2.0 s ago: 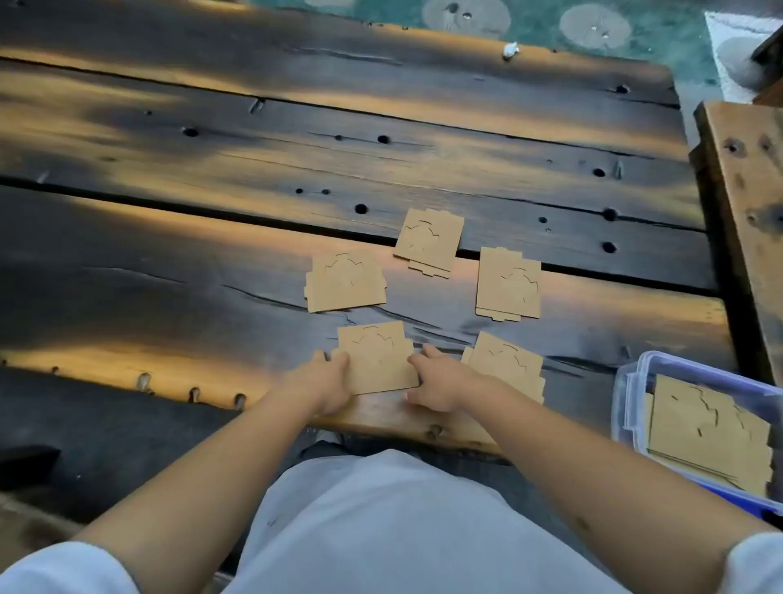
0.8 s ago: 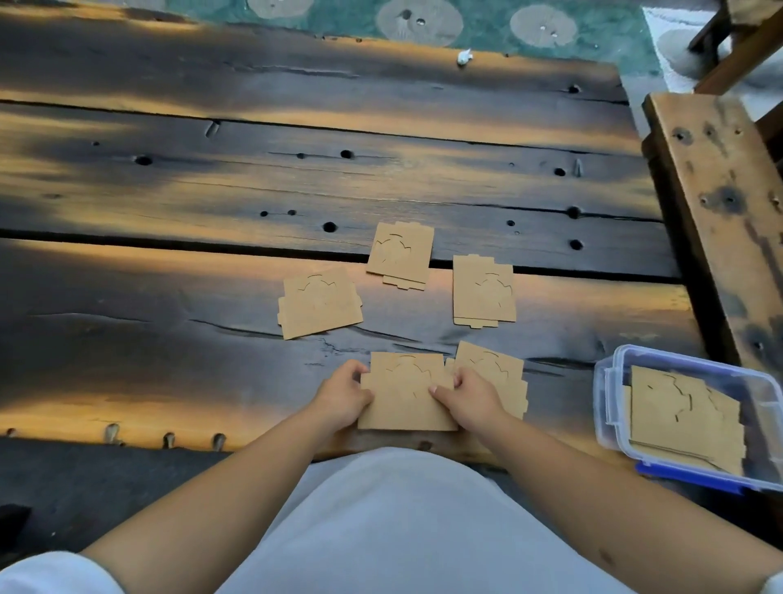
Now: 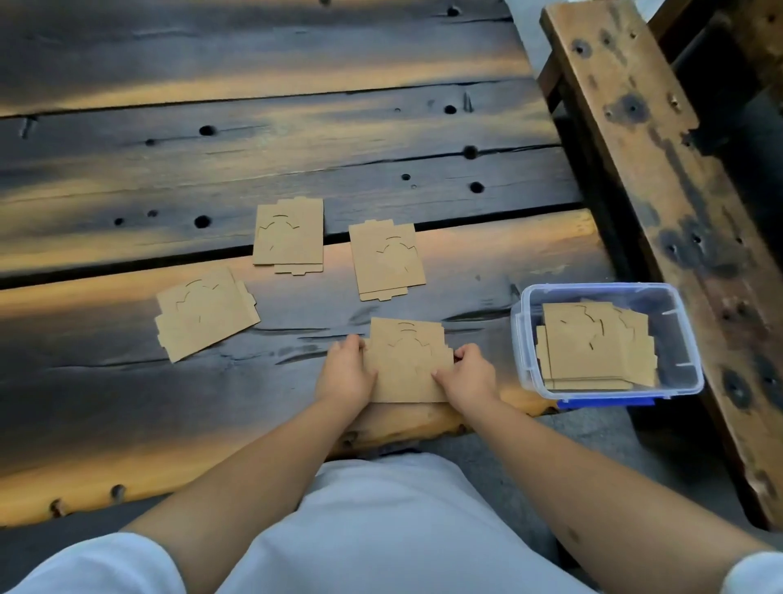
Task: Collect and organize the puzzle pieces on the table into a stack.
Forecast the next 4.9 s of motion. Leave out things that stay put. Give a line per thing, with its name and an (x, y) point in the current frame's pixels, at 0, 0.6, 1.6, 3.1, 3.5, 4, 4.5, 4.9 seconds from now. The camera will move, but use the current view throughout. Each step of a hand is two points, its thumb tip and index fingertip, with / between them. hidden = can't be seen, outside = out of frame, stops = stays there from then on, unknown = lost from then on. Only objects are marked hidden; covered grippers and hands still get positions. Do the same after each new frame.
brown cardboard puzzle piece: (407, 361) (394, 378) (240, 355) (230, 329) (298, 319) (383, 271) (391, 266) (363, 271)
brown cardboard puzzle piece: (387, 258) (387, 258) (387, 258) (387, 258) (387, 258) (387, 258) (376, 231) (349, 231)
left hand: (371, 366)/(363, 351) (368, 379)/(351, 359) (202, 376)/(189, 352) (196, 341)/(184, 327) (265, 327)/(253, 312) (353, 278)/(342, 268) (367, 263)/(352, 260) (340, 265)/(326, 266)
right hand: (434, 368)/(454, 360) (418, 381)/(433, 360) (266, 351)/(272, 321) (251, 327)/(270, 311) (322, 322)/(338, 303) (400, 283)/(418, 262) (406, 272)/(422, 257) (375, 270)/(391, 248)

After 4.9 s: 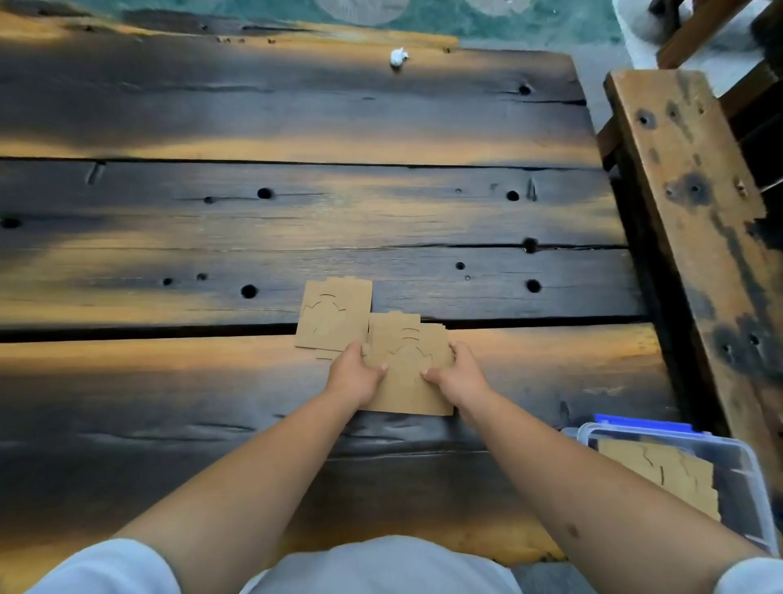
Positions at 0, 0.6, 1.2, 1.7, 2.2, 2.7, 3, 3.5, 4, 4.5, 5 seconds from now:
brown cardboard puzzle piece: (407, 370) (343, 332) (341, 346) (356, 421) (361, 481) (360, 490) (361, 481) (362, 482) (362, 492) (361, 474) (358, 474)
brown cardboard puzzle piece: (334, 316) (331, 286) hidden hidden hidden hidden (376, 469) (427, 405) (374, 442) (365, 432) (359, 424)
left hand: (385, 362)/(369, 358) (320, 325)/(308, 318) (319, 342)/(301, 310) (325, 426)/(320, 393) (331, 488)/(328, 469) (329, 490)/(333, 468) (327, 491)/(337, 472) (328, 494)/(338, 473) (329, 497)/(334, 491) (327, 483)/(313, 459) (327, 481)/(315, 448)
right hand: (420, 372)/(439, 346) (354, 332)/(375, 321) (352, 344)/(373, 307) (373, 429)/(379, 398) (377, 494)/(384, 467) (395, 491)/(387, 483) (408, 480)/(403, 495) (458, 429)/(475, 404) (415, 465)/(410, 456) (422, 467)/(406, 466) (420, 480)/(397, 461)

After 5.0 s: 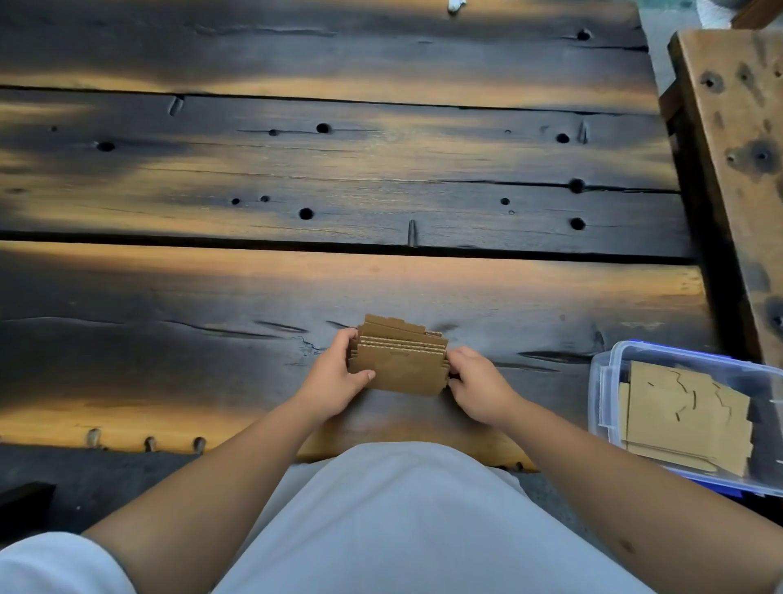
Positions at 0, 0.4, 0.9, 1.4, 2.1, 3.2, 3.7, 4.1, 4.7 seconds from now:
brown cardboard puzzle piece: (400, 367) (404, 378) (399, 385) (407, 393) (410, 390) (391, 384) (415, 393) stops
brown cardboard puzzle piece: hidden hidden hidden (410, 363) (430, 304) hidden hidden hidden hidden
left hand: (373, 370)/(364, 340) (375, 381)/(376, 362) (372, 390)/(384, 370) (375, 397)/(391, 381) (375, 395)/(381, 389) (376, 392)/(376, 379) (379, 396)/(374, 390) (384, 391)/(383, 366) (382, 388)/(372, 373)
right hand: (456, 379)/(436, 363) (463, 386)/(442, 382) (411, 360)/(414, 358) (421, 381)/(422, 334) (446, 288)/(434, 280) (385, 396)/(388, 349) (439, 416)/(462, 364) (448, 392)/(450, 363) (445, 392)/(455, 386)

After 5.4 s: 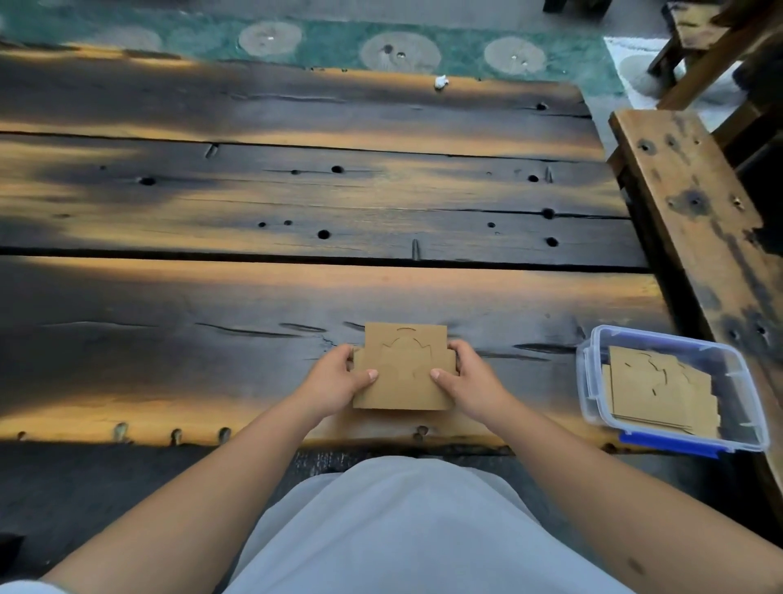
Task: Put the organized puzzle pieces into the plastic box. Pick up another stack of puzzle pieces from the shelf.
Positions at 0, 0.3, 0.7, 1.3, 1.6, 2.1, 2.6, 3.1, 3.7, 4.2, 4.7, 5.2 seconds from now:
brown cardboard puzzle piece: (404, 367) (406, 374) (470, 364) (655, 372) (681, 377) (664, 384) (664, 386) (682, 388) stops
left hand: (375, 369)/(368, 359) (378, 372)/(373, 363) (440, 362)/(430, 355) (618, 365)/(602, 363) (637, 371)/(628, 363) (620, 376)/(598, 353) (627, 385)/(603, 354) (649, 349)/(625, 311) (622, 363)/(586, 298) (593, 360)/(557, 289) (576, 353)/(556, 293) (649, 390)/(642, 322)
right hand: (432, 366)/(437, 345) (432, 375)/(440, 364) (496, 367)/(502, 362) (676, 378)/(670, 367) (697, 383)/(690, 373) (678, 389)/(683, 387) (679, 392)/(693, 379) (678, 371)/(692, 343) (624, 379)/(632, 314) (595, 380)/(617, 312) (598, 372)/(626, 323) (648, 401)/(692, 362)

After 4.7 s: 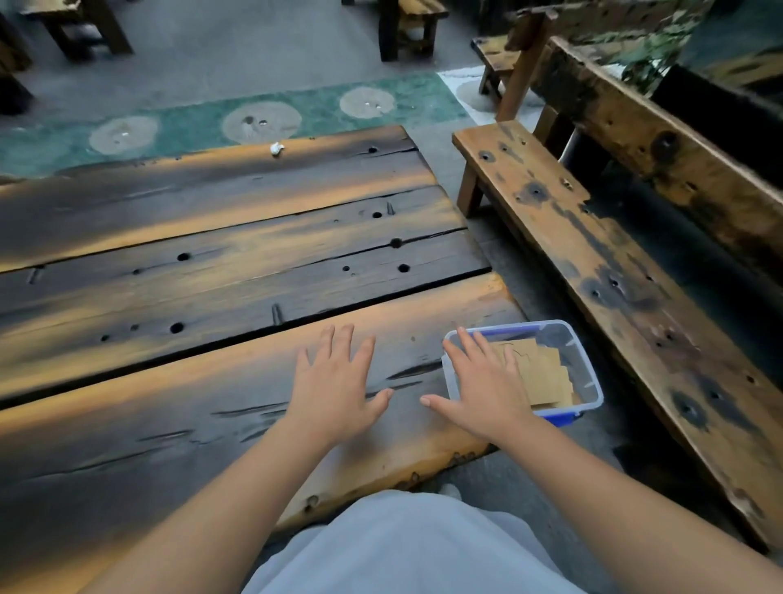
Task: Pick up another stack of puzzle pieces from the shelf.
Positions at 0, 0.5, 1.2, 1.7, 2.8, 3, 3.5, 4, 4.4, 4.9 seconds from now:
left hand: (393, 384)/(369, 331) (451, 400)/(439, 336) (692, 496)/(693, 424) outside outside unknown
right hand: (421, 393)/(445, 336) (462, 407)/(499, 355) (698, 510)/(740, 469) outside outside unknown

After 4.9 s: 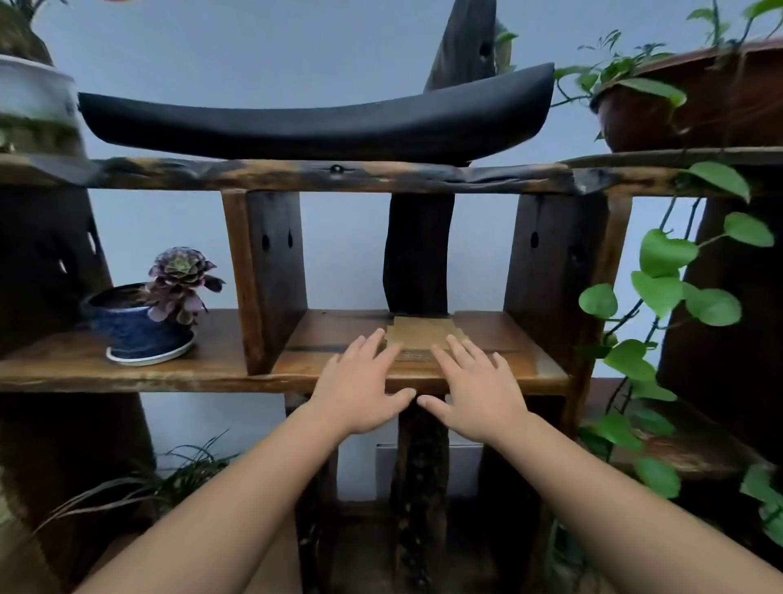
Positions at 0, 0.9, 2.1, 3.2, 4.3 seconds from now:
stack of cardboard puzzle pieces: (423, 336) (422, 336) (414, 314) (419, 323) (420, 350)
left hand: (413, 388)/(401, 338) (406, 338)/(400, 321) (393, 320)/(380, 285) (400, 326)/(386, 298) (395, 364)/(386, 345)
right hand: (418, 393)/(433, 342) (429, 333)/(459, 321) (424, 331)/(452, 282) (436, 331)/(452, 304) (444, 362)/(453, 339)

